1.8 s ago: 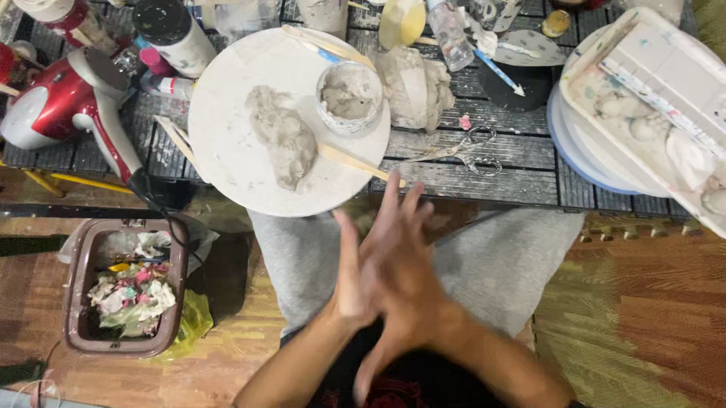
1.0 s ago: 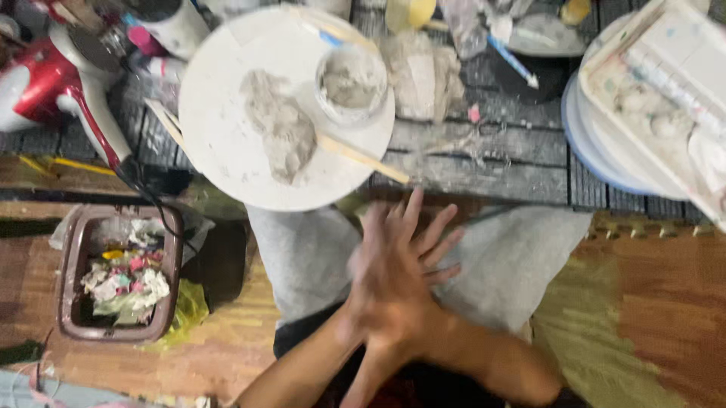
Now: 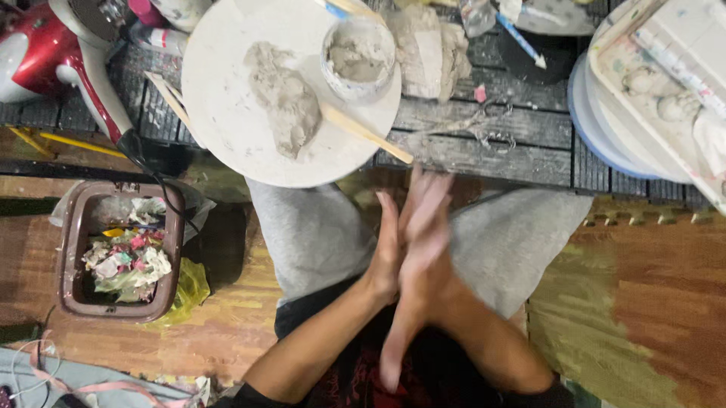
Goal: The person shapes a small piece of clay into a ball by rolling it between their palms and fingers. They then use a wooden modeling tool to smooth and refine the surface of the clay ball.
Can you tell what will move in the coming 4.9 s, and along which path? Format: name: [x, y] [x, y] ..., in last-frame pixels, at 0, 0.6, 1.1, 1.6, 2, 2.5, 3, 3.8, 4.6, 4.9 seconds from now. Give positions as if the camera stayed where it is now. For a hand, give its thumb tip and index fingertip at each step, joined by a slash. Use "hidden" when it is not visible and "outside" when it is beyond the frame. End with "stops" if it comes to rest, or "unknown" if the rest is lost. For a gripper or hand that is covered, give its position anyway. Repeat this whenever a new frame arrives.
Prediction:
small gray clay ball: hidden hidden hidden hidden [424, 267] [422, 269] [418, 271] [390, 253] [406, 273] [407, 274]
left hand: [367, 188]/[418, 157] [372, 209]/[438, 155] [367, 199]/[433, 168] [356, 183]/[439, 162] [429, 259]/[433, 195] [410, 269]/[426, 250] [408, 273]/[421, 254] [383, 253]/[396, 240] [396, 292]/[410, 247] [405, 283]/[411, 257]
right hand: [410, 289]/[439, 176] [422, 310]/[472, 182] [452, 241]/[502, 165] [378, 355]/[441, 216] [400, 311]/[460, 183] [402, 296]/[412, 251] [401, 299]/[401, 255] [383, 277]/[384, 241] [415, 292]/[421, 260] [417, 286]/[419, 259]

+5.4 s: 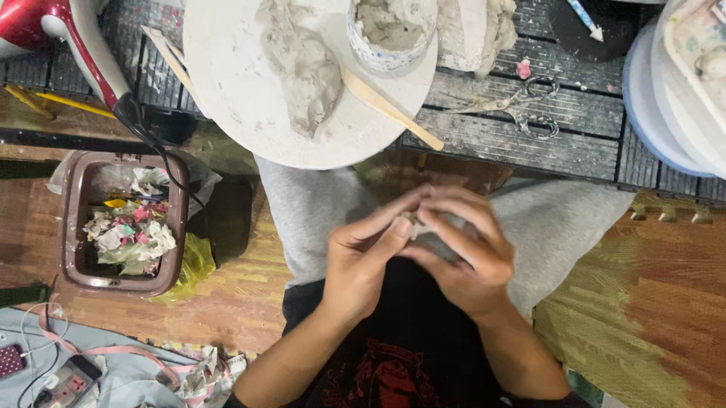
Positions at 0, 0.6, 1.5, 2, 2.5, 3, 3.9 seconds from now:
small gray clay ball: [413, 226] [423, 263] [431, 266] [436, 266] hidden hidden [424, 263]
left hand: [402, 225]/[414, 200] [407, 260]/[412, 238] [413, 274]/[426, 240] [423, 266]/[433, 248] [436, 234]/[450, 212] [384, 213]/[399, 130] [387, 257]/[393, 140]
right hand: [399, 254]/[423, 209] [411, 278]/[426, 252] [420, 287]/[434, 254] [414, 280]/[434, 249] [459, 246]/[429, 180] [430, 354]/[426, 200] [471, 405]/[481, 237]

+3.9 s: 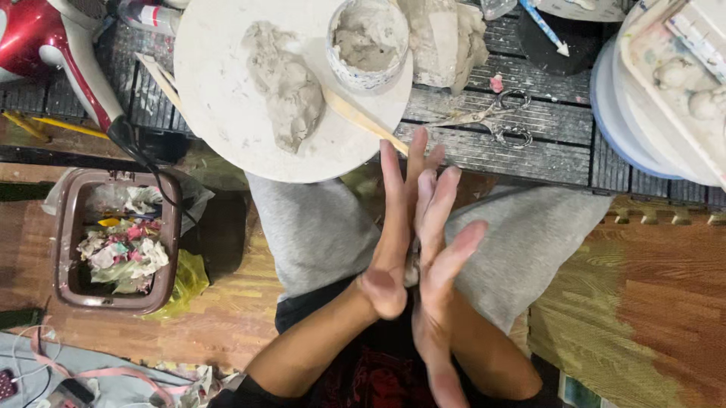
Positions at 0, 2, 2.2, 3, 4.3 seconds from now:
small gray clay ball: [412, 270] [434, 261] [430, 276] [419, 250] [406, 205]
left hand: [374, 265]/[380, 153] [345, 247]/[392, 150] [353, 234]/[401, 146] [355, 218]/[400, 138] [330, 140]/[379, 92]
right hand: outside/[464, 243] [459, 346]/[489, 207] [370, 218]/[433, 174] [468, 388]/[548, 206] [424, 337]/[470, 137]

